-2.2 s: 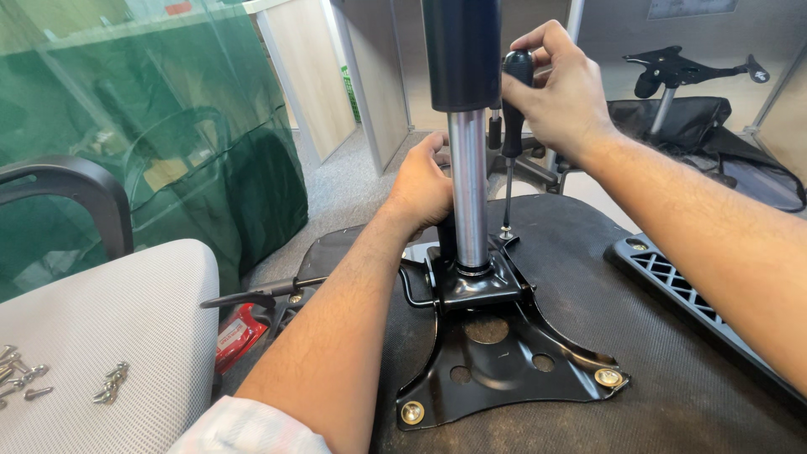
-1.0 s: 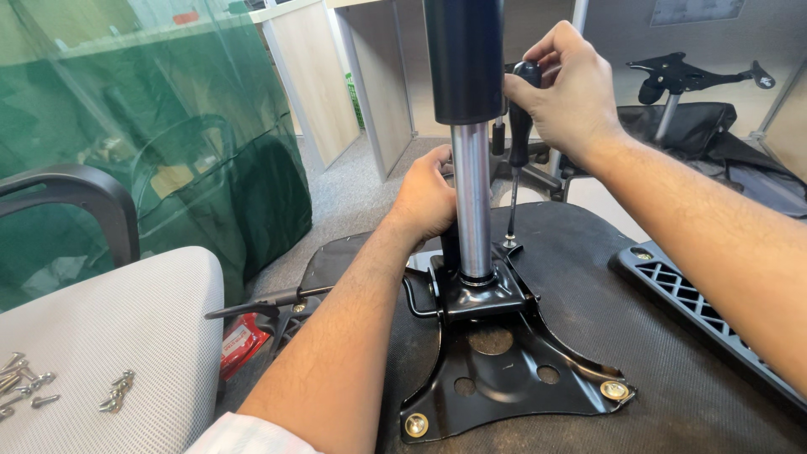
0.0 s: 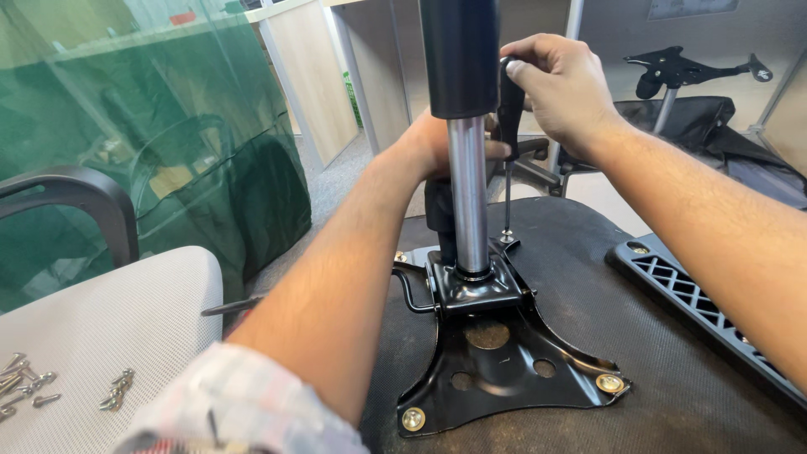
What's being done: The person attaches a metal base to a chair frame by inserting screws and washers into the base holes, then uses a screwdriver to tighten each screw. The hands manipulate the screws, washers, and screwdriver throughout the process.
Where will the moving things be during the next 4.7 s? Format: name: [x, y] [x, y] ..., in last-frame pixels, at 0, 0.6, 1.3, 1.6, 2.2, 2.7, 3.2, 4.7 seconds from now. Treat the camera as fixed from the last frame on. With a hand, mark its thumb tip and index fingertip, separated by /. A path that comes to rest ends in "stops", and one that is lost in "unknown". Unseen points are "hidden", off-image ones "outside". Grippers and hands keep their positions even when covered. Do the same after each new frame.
left hand: [501, 157]/[489, 141] [529, 156]/[509, 154] [525, 162]/[506, 158] [527, 159]/[503, 159] [528, 159]/[502, 148] [522, 169]/[503, 156] [520, 168]/[501, 148] [526, 159]/[504, 157]
right hand: [512, 63]/[499, 59] [499, 75]/[513, 58] [486, 85]/[513, 60] [492, 70]/[502, 53] [511, 66]/[487, 55] [492, 88]/[495, 61] [500, 69]/[490, 61] [499, 73]/[511, 59]

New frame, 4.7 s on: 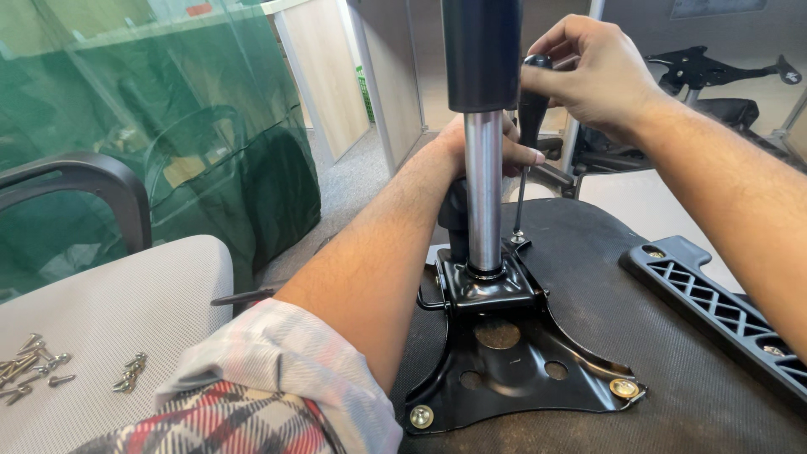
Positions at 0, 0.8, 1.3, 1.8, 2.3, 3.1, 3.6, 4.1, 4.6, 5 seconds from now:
left hand: [543, 160]/[520, 157] [542, 161]/[523, 120] [545, 156]/[511, 151] [541, 158]/[515, 141] [543, 159]/[517, 147] [545, 165]/[523, 146] [535, 163]/[513, 157] [537, 168]/[514, 161] [538, 171]/[532, 149] [545, 180]/[519, 149]
right hand: [520, 72]/[532, 58] [506, 88]/[530, 68] [514, 76]/[523, 61] [511, 76]/[513, 60] [522, 70]/[520, 59] [514, 80]/[515, 62] [523, 67]/[527, 56] [515, 87]/[536, 65] [527, 94]/[508, 64] [517, 114]/[537, 78]

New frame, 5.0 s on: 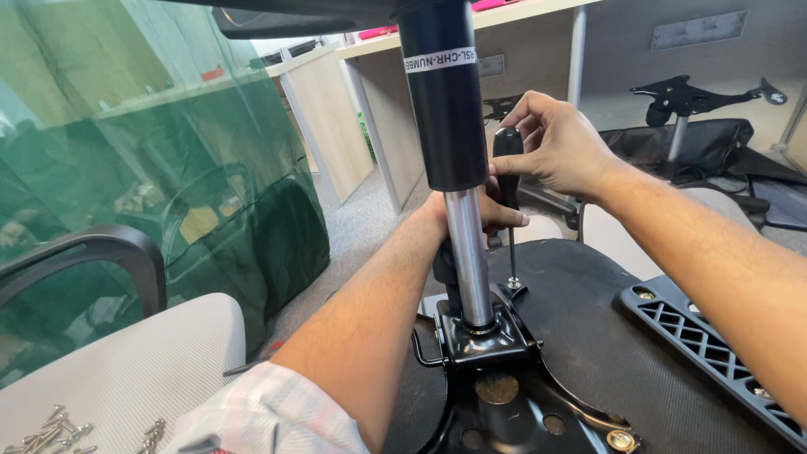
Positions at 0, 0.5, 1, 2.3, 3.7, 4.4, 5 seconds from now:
left hand: [526, 223]/[501, 194] [521, 221]/[500, 195] [522, 219]/[498, 213] [521, 224]/[500, 216] [522, 217]/[496, 206] [520, 215]/[496, 210] [518, 222]/[492, 220]
right hand: [492, 167]/[507, 133] [504, 154]/[489, 129] [494, 153]/[489, 125] [503, 147]/[487, 129] [510, 138]/[490, 124] [511, 138]/[492, 128] [500, 153]/[500, 130]

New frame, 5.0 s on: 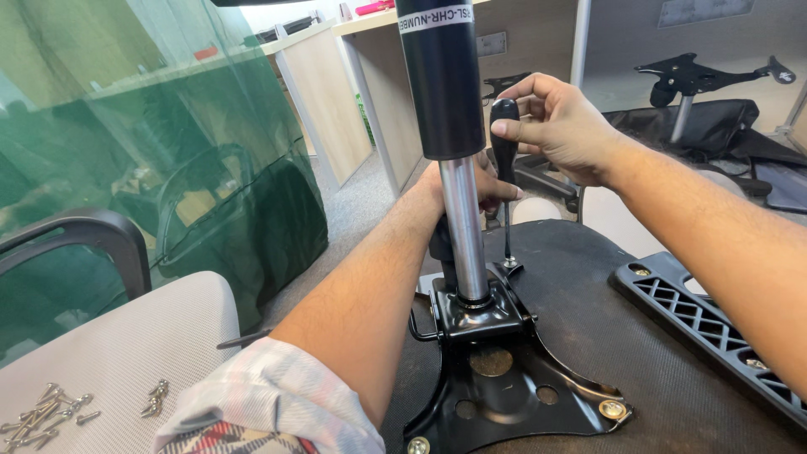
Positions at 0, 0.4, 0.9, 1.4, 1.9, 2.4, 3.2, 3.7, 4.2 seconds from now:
left hand: [518, 199]/[492, 197] [513, 195]/[497, 189] [520, 200]/[492, 196] [525, 198]/[497, 201] [516, 192]/[500, 192] [518, 195]/[497, 198] [518, 199]/[502, 193] [516, 196]/[497, 194] [524, 187]/[506, 170]
right hand: [500, 126]/[501, 102] [498, 108]/[481, 99] [486, 124]/[500, 110] [499, 114]/[499, 105] [499, 112]/[485, 97] [505, 116]/[491, 98] [503, 123]/[490, 104] [507, 129]/[494, 109] [511, 115]/[491, 96]

